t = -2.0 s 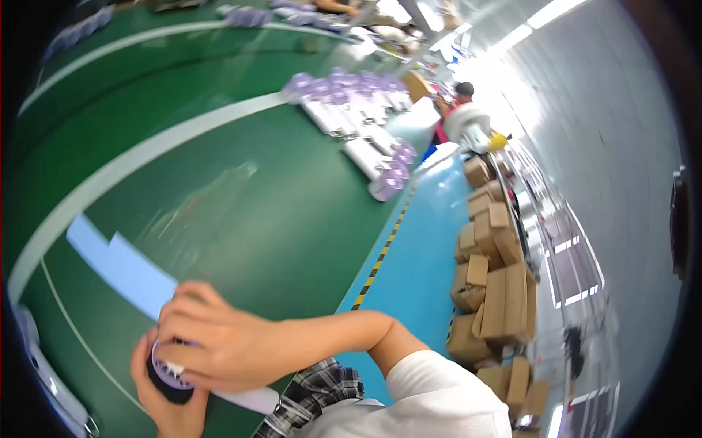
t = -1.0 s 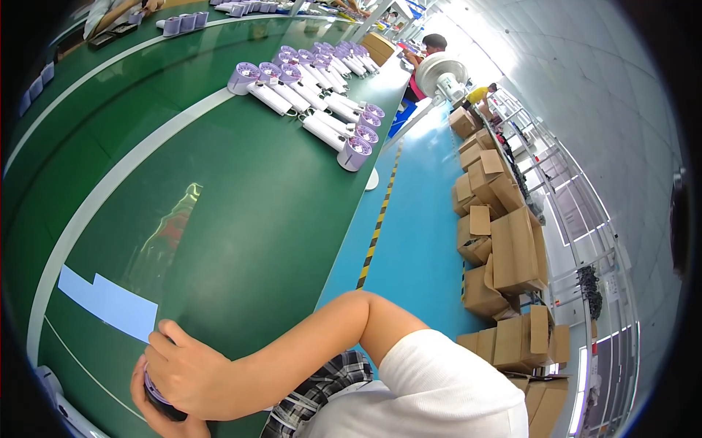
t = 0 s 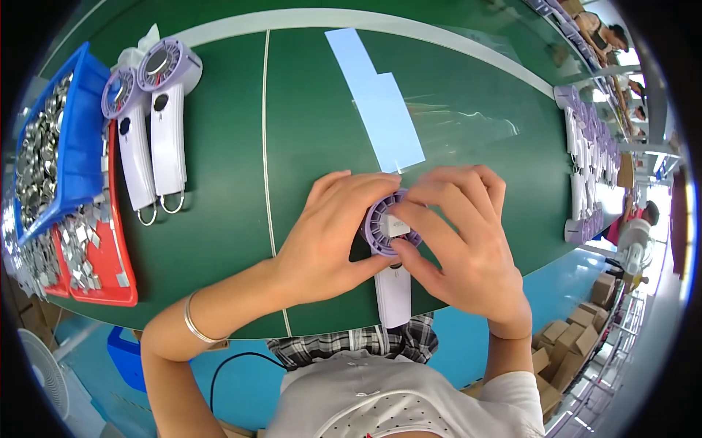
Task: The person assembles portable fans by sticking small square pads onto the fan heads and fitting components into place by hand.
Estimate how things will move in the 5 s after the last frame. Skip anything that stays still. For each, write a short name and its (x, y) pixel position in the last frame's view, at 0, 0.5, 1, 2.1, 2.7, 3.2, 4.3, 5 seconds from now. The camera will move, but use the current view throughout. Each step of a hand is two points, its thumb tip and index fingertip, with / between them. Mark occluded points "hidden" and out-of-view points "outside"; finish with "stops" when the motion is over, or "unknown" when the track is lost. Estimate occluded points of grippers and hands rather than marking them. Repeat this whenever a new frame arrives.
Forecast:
small blue square pad: hidden hidden hidden hidden (422, 228) (400, 241) stops
left hand: (387, 256)/(396, 186) (399, 261)/(408, 187) (404, 274)/(408, 202) (385, 274)/(387, 201) (399, 272)/(401, 198) (402, 270)/(404, 196) (397, 271)/(404, 195) unknown
right hand: (407, 241)/(407, 212) (440, 159)/(440, 138) (411, 81)/(408, 76) (383, 92)/(383, 83) (436, 232)/(457, 201) (414, 249)/(430, 230) (419, 244)/(443, 220) (409, 254)/(444, 189)

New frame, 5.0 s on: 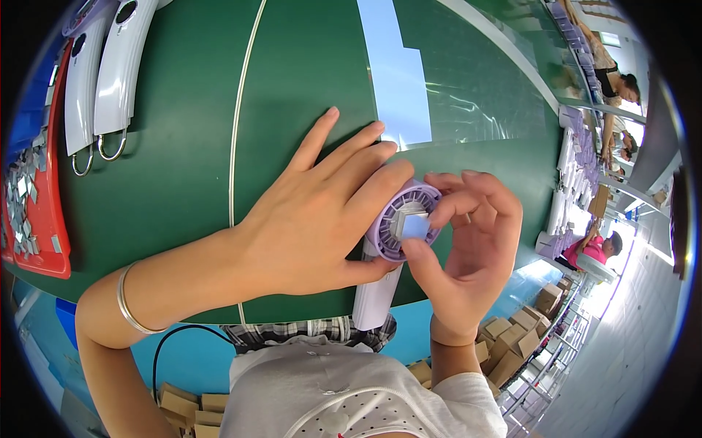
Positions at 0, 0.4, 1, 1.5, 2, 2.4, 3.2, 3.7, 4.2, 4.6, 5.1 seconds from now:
purple and white handheld fan: (377, 256) (372, 253) (374, 239) (374, 239) (374, 239) (374, 239) (379, 252) (375, 252) (280, 137) (182, 3) (187, 15)
small blue square pad: (415, 227) (396, 221) (398, 206) (398, 206) (398, 206) (398, 206) hidden hidden hidden hidden hidden
round silver metal cap: hidden hidden hidden hidden (398, 322) (418, 289) (403, 209) (400, 204) (287, 51) (262, 12) outside
right hand: (400, 242)/(462, 175) (390, 238)/(408, 201) (431, 199)/(453, 160) (423, 205)/(434, 182) (373, 299)/(408, 268) (394, 280)/(420, 250) (397, 228)/(414, 190) (392, 225)/(408, 192) (414, 192)/(428, 153) (396, 190)/(411, 159) (552, 213)/(569, 217)

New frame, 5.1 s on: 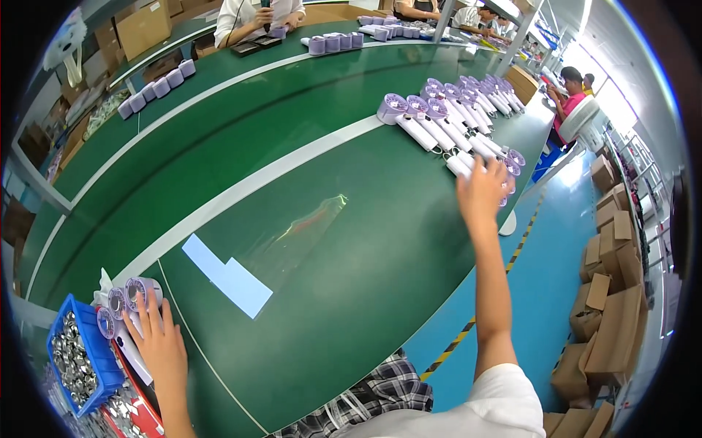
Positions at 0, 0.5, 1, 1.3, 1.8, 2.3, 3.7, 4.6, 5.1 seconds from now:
purple and white handheld fan: (474, 180) (466, 198) (315, 348) (259, 370) (236, 387) (236, 387) (236, 387) (271, 364) (279, 364)
round silver metal cap: (146, 303) (130, 293) stops
spiked round metal plate: hidden hidden hidden hidden hidden hidden (166, 362) (269, 332) (270, 334)
left hand: (177, 330)/(163, 302) (273, 340)/(250, 303) (269, 337)/(240, 304) (281, 372)/(262, 361) (176, 395)/(158, 392) (107, 425)/(98, 425) (157, 374)/(151, 361) (272, 362)/(242, 311) (277, 358)/(253, 309)
right hand: (461, 177)/(476, 158) (480, 212)/(491, 194) (352, 319)/(314, 323) (296, 331)/(240, 336) (301, 305)/(283, 274) (308, 285)/(289, 270) (250, 321)/(227, 303) (274, 328)/(264, 319) (277, 328)/(259, 320)

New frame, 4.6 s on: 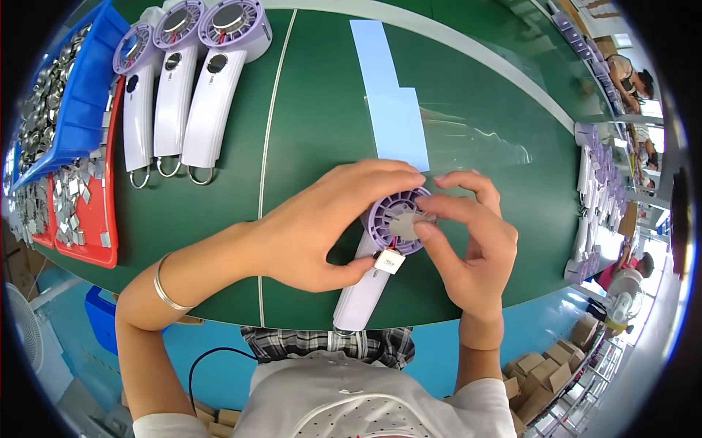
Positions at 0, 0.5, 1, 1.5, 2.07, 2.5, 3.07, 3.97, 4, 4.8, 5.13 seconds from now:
purple and white handheld fan: (375, 263) (376, 265) (378, 265) (379, 266) (382, 263) (386, 263) (390, 265) (392, 266) (389, 265) (384, 265) (382, 266)
small blue square pad: hidden hidden hidden hidden hidden hidden (421, 98) (460, 117) (461, 130) (394, 232) (402, 228)
right hand: (418, 224)/(421, 206) (417, 226)/(416, 204) (417, 225)/(415, 200) (402, 232)/(405, 211) (439, 112)/(439, 94) (426, 103)/(428, 91) (427, 95)/(430, 94) (464, 121)/(483, 109) (463, 135)/(483, 120) (405, 235)/(417, 222) (414, 231)/(424, 225)

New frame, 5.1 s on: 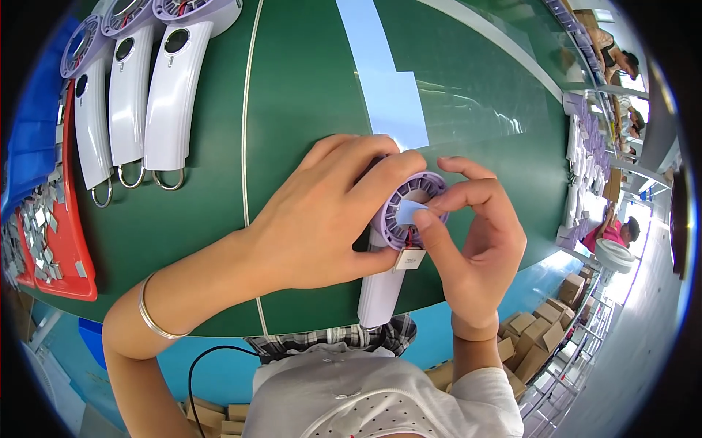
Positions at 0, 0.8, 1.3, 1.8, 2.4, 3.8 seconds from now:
small blue square pad: (410, 212) (413, 211) (414, 211) (420, 217) (435, 235) (405, 226)
right hand: (422, 214)/(436, 208) (423, 212)/(439, 207) (422, 212)/(438, 209) (426, 224)/(444, 212) (434, 241)/(460, 233) (416, 232)/(433, 210)

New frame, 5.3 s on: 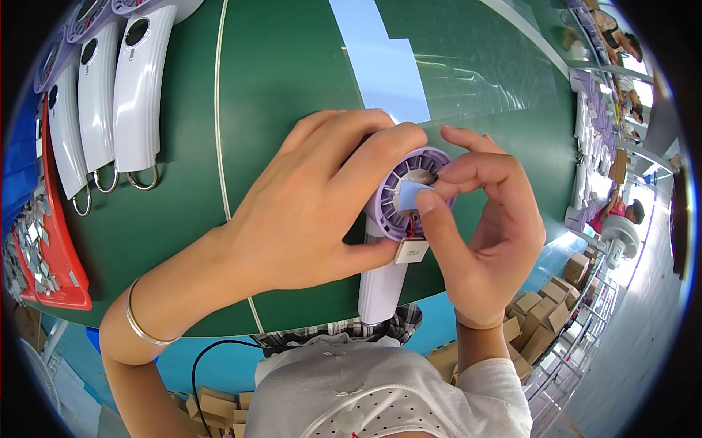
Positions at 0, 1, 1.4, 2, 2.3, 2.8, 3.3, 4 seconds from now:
purple and white handheld fan: (389, 244) (384, 243) (389, 242) (394, 242) (381, 242) (378, 233) stops
spiked round metal plate: (414, 184) (405, 190) (410, 191) (416, 194) (401, 189) (400, 197) stops
left hand: (367, 229)/(417, 140) (367, 231)/(414, 142) (376, 233)/(415, 142) (379, 234)/(417, 144) (379, 233)/(404, 133) (76, 243)/(52, 225) (42, 231)/(38, 227) (397, 280)/(412, 267)
right hand: (427, 196)/(441, 174) (422, 203)/(446, 176) (451, 98)/(457, 59) (419, 55)/(417, 38) (426, 42)/(425, 27) (446, 48)/(440, 35) (450, 49)/(444, 36) (407, 296)/(430, 283)

